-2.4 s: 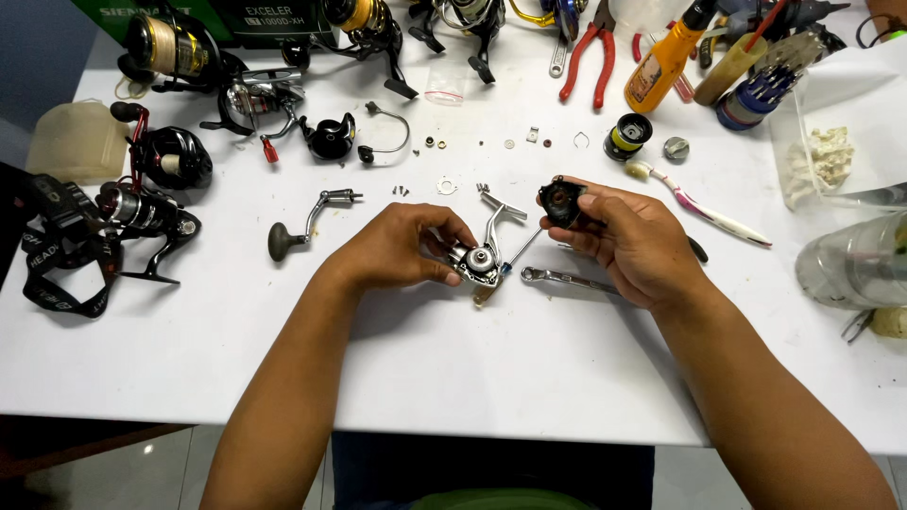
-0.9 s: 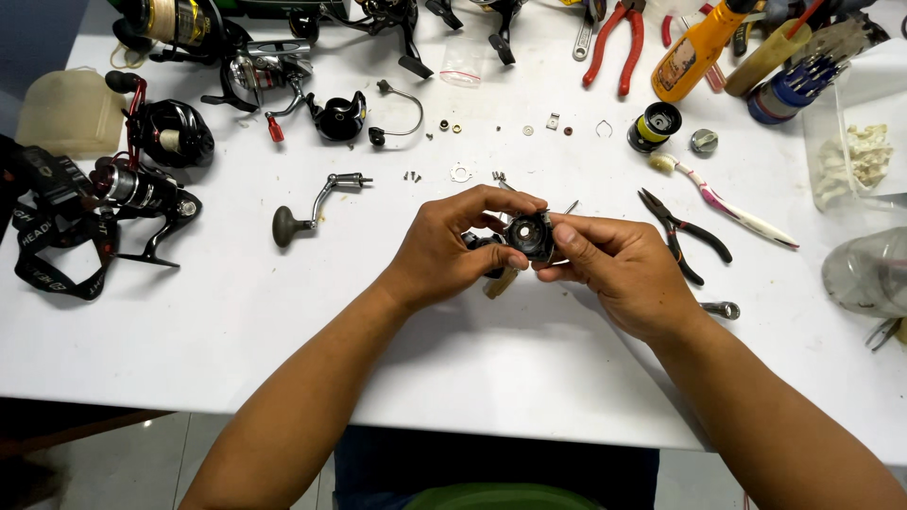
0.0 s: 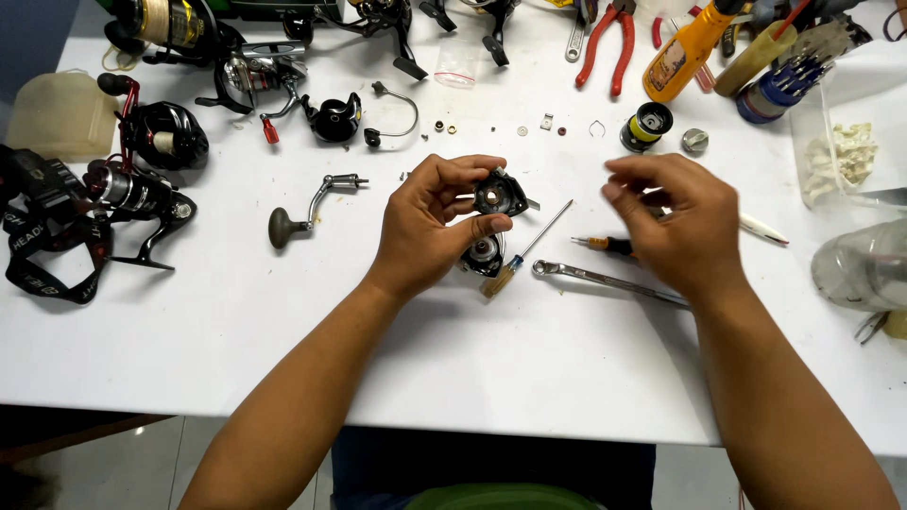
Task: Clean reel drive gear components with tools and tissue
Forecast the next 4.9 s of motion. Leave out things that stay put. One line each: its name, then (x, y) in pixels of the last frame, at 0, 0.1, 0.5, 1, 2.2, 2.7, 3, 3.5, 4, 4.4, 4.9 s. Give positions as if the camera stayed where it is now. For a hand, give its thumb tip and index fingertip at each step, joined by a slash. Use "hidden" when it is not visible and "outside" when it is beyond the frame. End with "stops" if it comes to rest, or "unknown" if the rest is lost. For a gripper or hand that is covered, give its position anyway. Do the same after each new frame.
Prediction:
silver and black reel side cover: (499, 197) (499, 196) (502, 204) (500, 204) (530, 229) (534, 223) (540, 220) (512, 208) (501, 208) (521, 215) (523, 229)
screwdriver with translucent yellow handle: (523, 254) (523, 254) (523, 254) (523, 254) (523, 254) (523, 254) (523, 254) (523, 254) (523, 254) (526, 262) (643, 159)
left hand: (505, 225)/(477, 188) (508, 224)/(484, 183) (515, 233)/(491, 190) (512, 232)/(490, 188) (537, 265)/(522, 219) (532, 253)/(519, 209) (538, 252)/(525, 222) (500, 226)/(492, 206) (492, 217)/(496, 205) (537, 251)/(504, 224) (533, 242)/(507, 218)
right hand: (608, 184)/(609, 168) (572, 217)/(565, 205) (563, 240)/(546, 230) (561, 233)/(546, 223) (541, 243)/(535, 230) (544, 242)/(549, 231) (545, 240)/(550, 228) (600, 192)/(604, 185) (561, 253)/(539, 243) (562, 233)/(552, 228) (637, 198)/(640, 191)

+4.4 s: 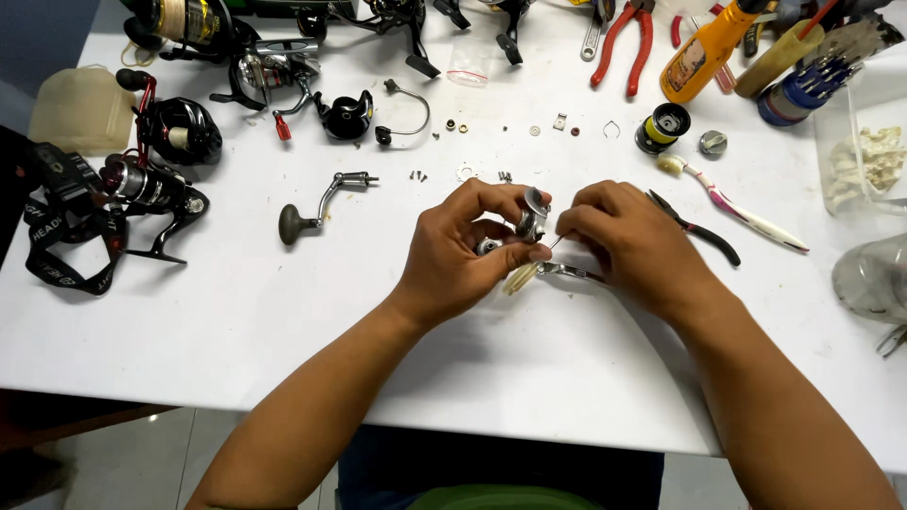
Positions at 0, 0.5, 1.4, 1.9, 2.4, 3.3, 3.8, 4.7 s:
silver and black reel side cover: (533, 215) (535, 230) (547, 248) (543, 252) (532, 237) (471, 194) (497, 219) (516, 212)
screwdriver with translucent yellow handle: (537, 265) (688, 162) (651, 213) (658, 224) (798, 173) (594, 191) (575, 191) (575, 191)
left hand: (548, 252)/(515, 225) (544, 243)/(518, 218) (570, 282)/(554, 227) (570, 283)/(552, 239) (563, 254)/(530, 224) (450, 171)/(491, 150) (474, 194)/(521, 183) (502, 224)/(539, 189)
right hand: (574, 234)/(564, 229) (653, 200)/(656, 194) (588, 241)/(632, 227) (577, 248)/(620, 239) (655, 211)/(704, 199) (628, 216)/(627, 204) (618, 252)/(624, 233) (588, 258)/(570, 221)

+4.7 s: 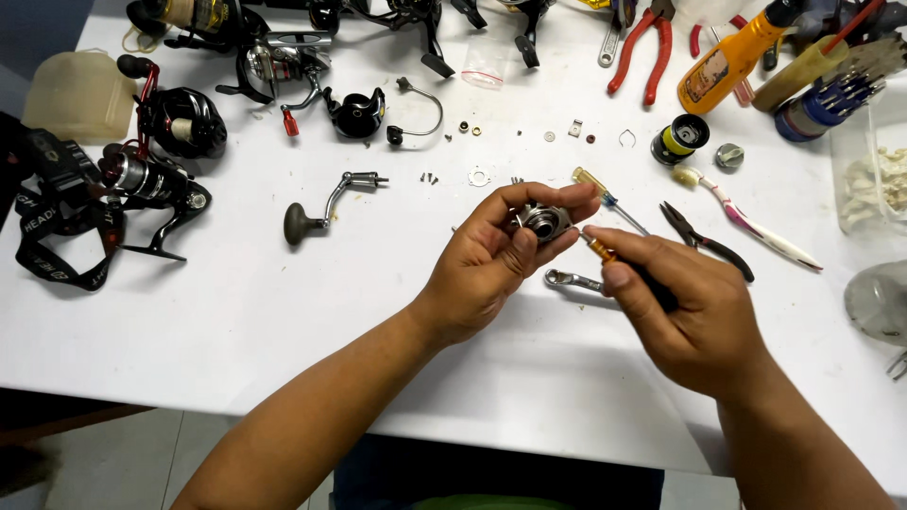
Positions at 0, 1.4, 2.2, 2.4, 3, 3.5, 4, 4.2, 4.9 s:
silver and black reel side cover: (543, 222) (564, 250) (565, 264) (568, 265) (572, 266) (570, 269) (448, 148) stops
black and orange precision screwdriver: (631, 272) (610, 290) (607, 274) hidden hidden hidden (656, 206) (659, 204) hidden
left hand: (529, 235)/(566, 199) (578, 272)/(588, 217) (572, 270)/(514, 176) (575, 272)/(524, 175) (580, 270)/(574, 212) (583, 273)/(579, 217) (436, 162)/(452, 122) (419, 147)/(458, 140) (418, 138)/(462, 148)
right hand: (612, 271)/(594, 232) (583, 284)/(578, 254) (587, 274)/(573, 258) (591, 278)/(578, 259) (592, 273)/(575, 255) (598, 276)/(576, 252) (644, 210)/(642, 189) (642, 207)/(646, 181) (576, 151)/(573, 136)

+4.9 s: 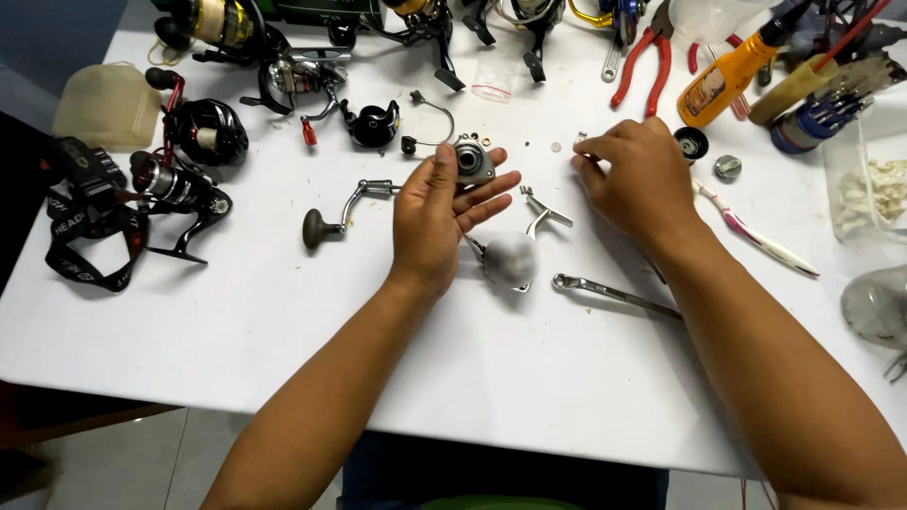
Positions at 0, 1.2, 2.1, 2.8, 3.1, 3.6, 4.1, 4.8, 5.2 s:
silver and black reel side cover: (471, 160) (492, 175) (506, 188) (508, 189) (487, 171) (464, 158) stops
left hand: (439, 146)/(479, 156) (466, 157)/(504, 173) (491, 169)/(515, 189) (491, 173)/(514, 191) (466, 158)/(493, 175) (436, 147)/(471, 153) (428, 142)/(465, 148) (432, 142)/(467, 151) (437, 144)/(471, 152)
right hand: (585, 160)/(581, 146) (549, 157)/(554, 153) (513, 181)/(507, 172) (515, 181)/(512, 178) (562, 116)/(563, 116) (550, 132)/(543, 126) (569, 153)/(568, 143) (586, 151)/(572, 142) (610, 137)/(605, 128)

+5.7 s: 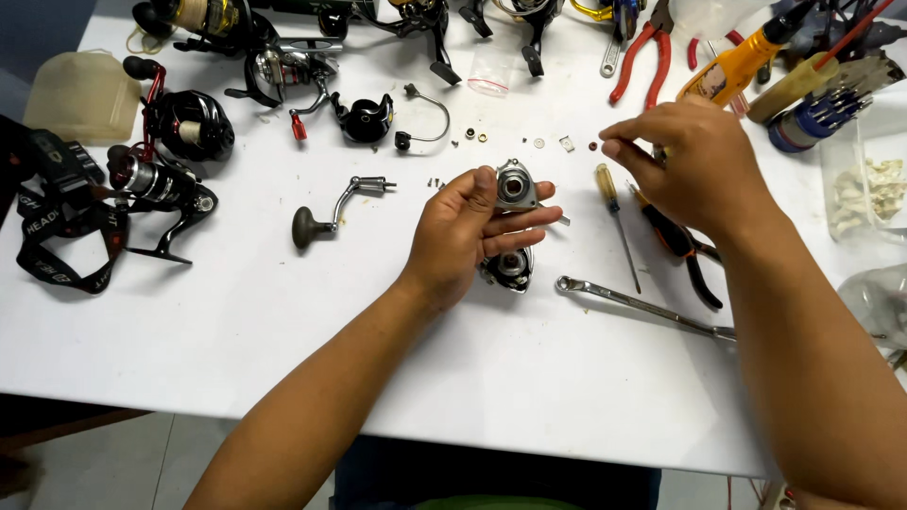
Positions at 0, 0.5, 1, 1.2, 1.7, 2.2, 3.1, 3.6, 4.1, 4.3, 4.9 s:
silver and black reel side cover: (513, 187) (529, 204) (516, 184) (517, 185) (521, 198) (510, 196) (429, 216) (505, 129) (554, 151) (562, 159) (553, 155)
black and orange precision screwdriver: (663, 227) (660, 220) (664, 226) (661, 226) (684, 173) stops
left hand: (489, 171)/(526, 183) (517, 197)/(548, 180) (503, 181)/(526, 159) (509, 183)/(522, 160) (512, 189)/(523, 168) (501, 189)/(508, 164) (416, 210)/(422, 190) (494, 115)/(499, 99) (548, 143)/(552, 126) (557, 151)/(561, 135) (548, 147)/(552, 131)
right hand: (608, 144)/(604, 140) (656, 233)/(663, 213) (652, 242)/(656, 212) (649, 233)/(659, 213) (639, 257)/(619, 241) (647, 194)/(641, 185) (632, 104)/(627, 115) (724, 92)/(714, 85) (663, 216)/(667, 194) (667, 209)/(676, 189) (775, 161)/(779, 165)

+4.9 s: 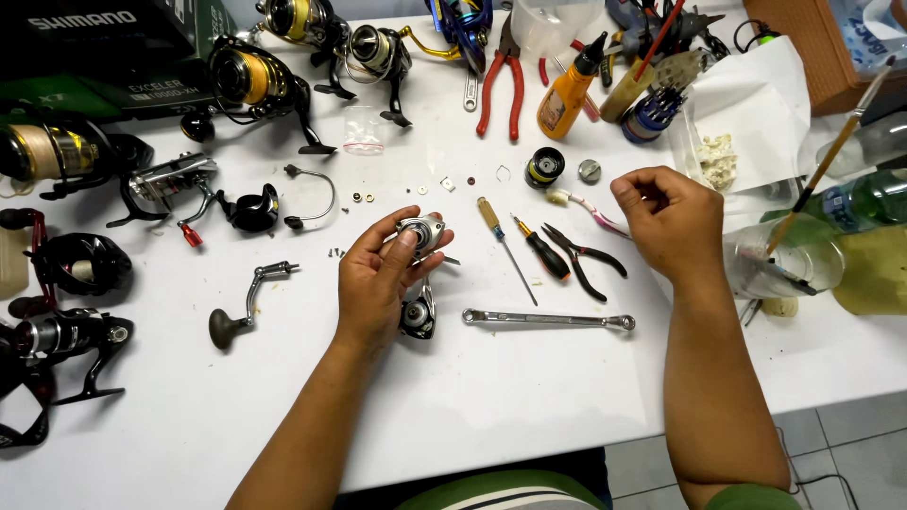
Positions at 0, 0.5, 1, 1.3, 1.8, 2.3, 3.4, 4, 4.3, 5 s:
silver and black reel side cover: (419, 235) (425, 232) (421, 232) (423, 234) (433, 245) (440, 244) (419, 252) (430, 263) (447, 261) (456, 287)
black needle-nose pliers: (581, 258) (578, 260) (592, 258) (599, 264) (500, 279) (471, 267) (445, 274) (472, 285) (508, 283) (573, 248)
left hand: (410, 234)/(416, 210) (409, 237)/(418, 203) (404, 238)/(421, 204) (410, 239)/(425, 209) (430, 262)/(432, 210) (442, 263)/(446, 221) (428, 263)/(423, 232) (453, 276)/(432, 235) (474, 293)/(428, 232) (491, 319)/(405, 246)
right hand: (618, 183)/(622, 186) (583, 280)/(581, 258) (589, 291)/(604, 256) (608, 291)/(608, 273) (495, 286)/(495, 264) (475, 274)/(473, 252) (447, 281)/(450, 260) (463, 284)/(460, 261) (492, 281)/(489, 262) (582, 262)/(573, 233)

